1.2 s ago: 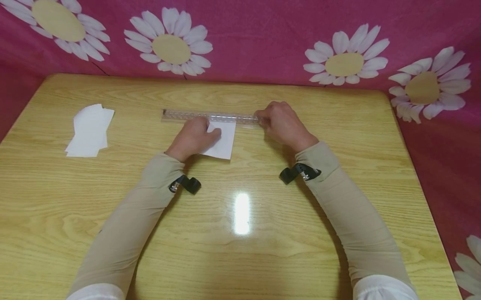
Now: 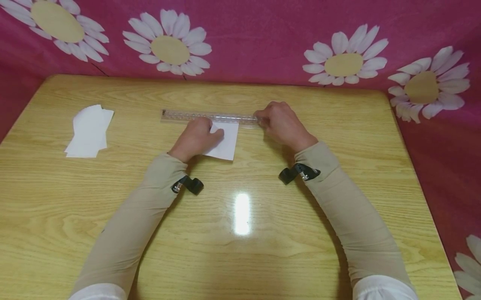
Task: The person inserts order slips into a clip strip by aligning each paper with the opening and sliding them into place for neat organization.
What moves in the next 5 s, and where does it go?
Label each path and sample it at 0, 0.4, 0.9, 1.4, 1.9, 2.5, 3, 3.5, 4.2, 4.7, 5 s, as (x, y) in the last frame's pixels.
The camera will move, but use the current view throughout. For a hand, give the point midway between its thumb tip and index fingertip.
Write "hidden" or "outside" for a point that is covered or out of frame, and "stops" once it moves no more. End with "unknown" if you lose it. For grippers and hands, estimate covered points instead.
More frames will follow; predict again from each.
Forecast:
white paper order slip: (221, 140) (223, 139) (224, 139) (225, 140) (227, 141) (229, 141) (231, 141) (233, 141) (235, 141) (238, 141) (239, 141)
left hand: (219, 135) (220, 136) (222, 136) (223, 136) (225, 136) (228, 136) (230, 136) (232, 137) (235, 137) stops

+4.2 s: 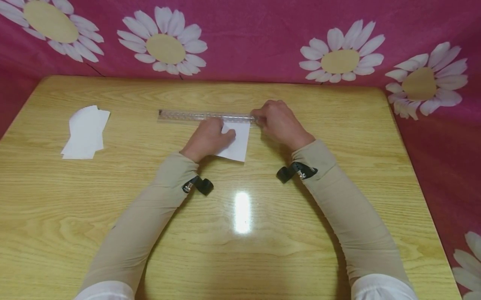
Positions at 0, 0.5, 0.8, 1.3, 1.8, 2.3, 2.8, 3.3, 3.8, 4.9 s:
white paper order slip: (232, 140) (235, 140) (236, 140) (239, 141) (240, 141) (243, 141) (245, 140) (246, 139) (249, 140) (253, 139)
left hand: (232, 136) (233, 137) (234, 137) (237, 137) (238, 137) (241, 136) (242, 136) (243, 136) (246, 136) (249, 137)

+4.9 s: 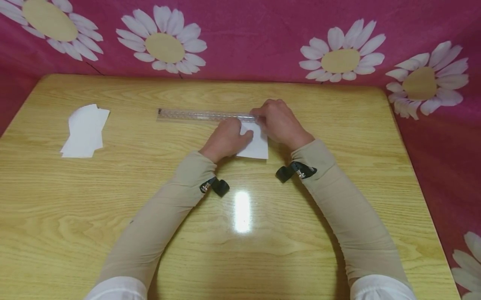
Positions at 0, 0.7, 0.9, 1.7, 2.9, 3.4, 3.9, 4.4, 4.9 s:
white paper order slip: (253, 138) (254, 139) (255, 139) (257, 139) (258, 139) (260, 139) stops
left hand: (249, 137) (252, 136) (252, 136) (254, 137) (255, 138) (257, 138) stops

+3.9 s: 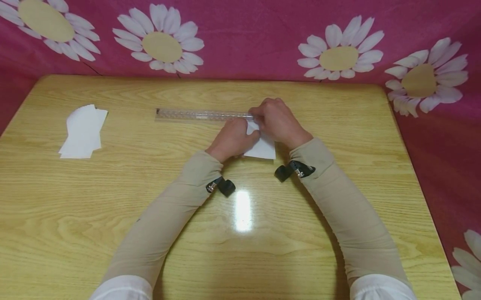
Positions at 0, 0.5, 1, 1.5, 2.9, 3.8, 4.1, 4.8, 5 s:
left hand: (257, 137) (258, 138) (259, 137) (261, 137) (253, 143) (204, 132) (185, 125) (154, 113) (140, 107)

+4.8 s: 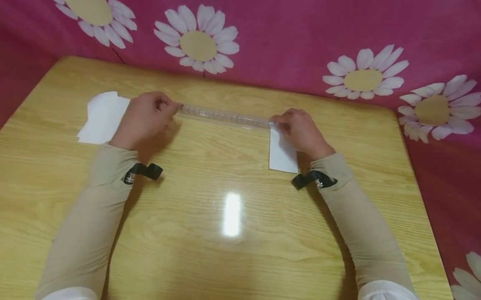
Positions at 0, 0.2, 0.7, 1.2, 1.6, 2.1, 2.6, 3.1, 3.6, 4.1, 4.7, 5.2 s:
white paper order slip: (101, 118) (101, 118) (101, 118) (101, 118) (101, 118) (101, 118) (102, 118) (106, 115) (105, 116) (101, 116) (105, 109) (104, 100)
left hand: (183, 109) (170, 102) (141, 93) (118, 101) (106, 108) (101, 113) (102, 114) (106, 112) (106, 111) (104, 109) (103, 100) (101, 91)

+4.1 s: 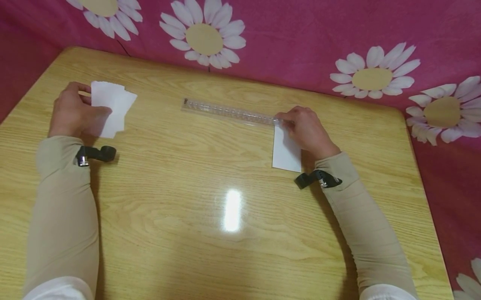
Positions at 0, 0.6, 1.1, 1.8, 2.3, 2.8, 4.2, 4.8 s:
white paper order slip: (105, 109) (109, 102) (108, 93) (128, 98) (139, 100) (148, 106) (159, 115) (162, 116)
left hand: (108, 102) (107, 93) (106, 84) (128, 85) (139, 86) (150, 92) (162, 98) (165, 99)

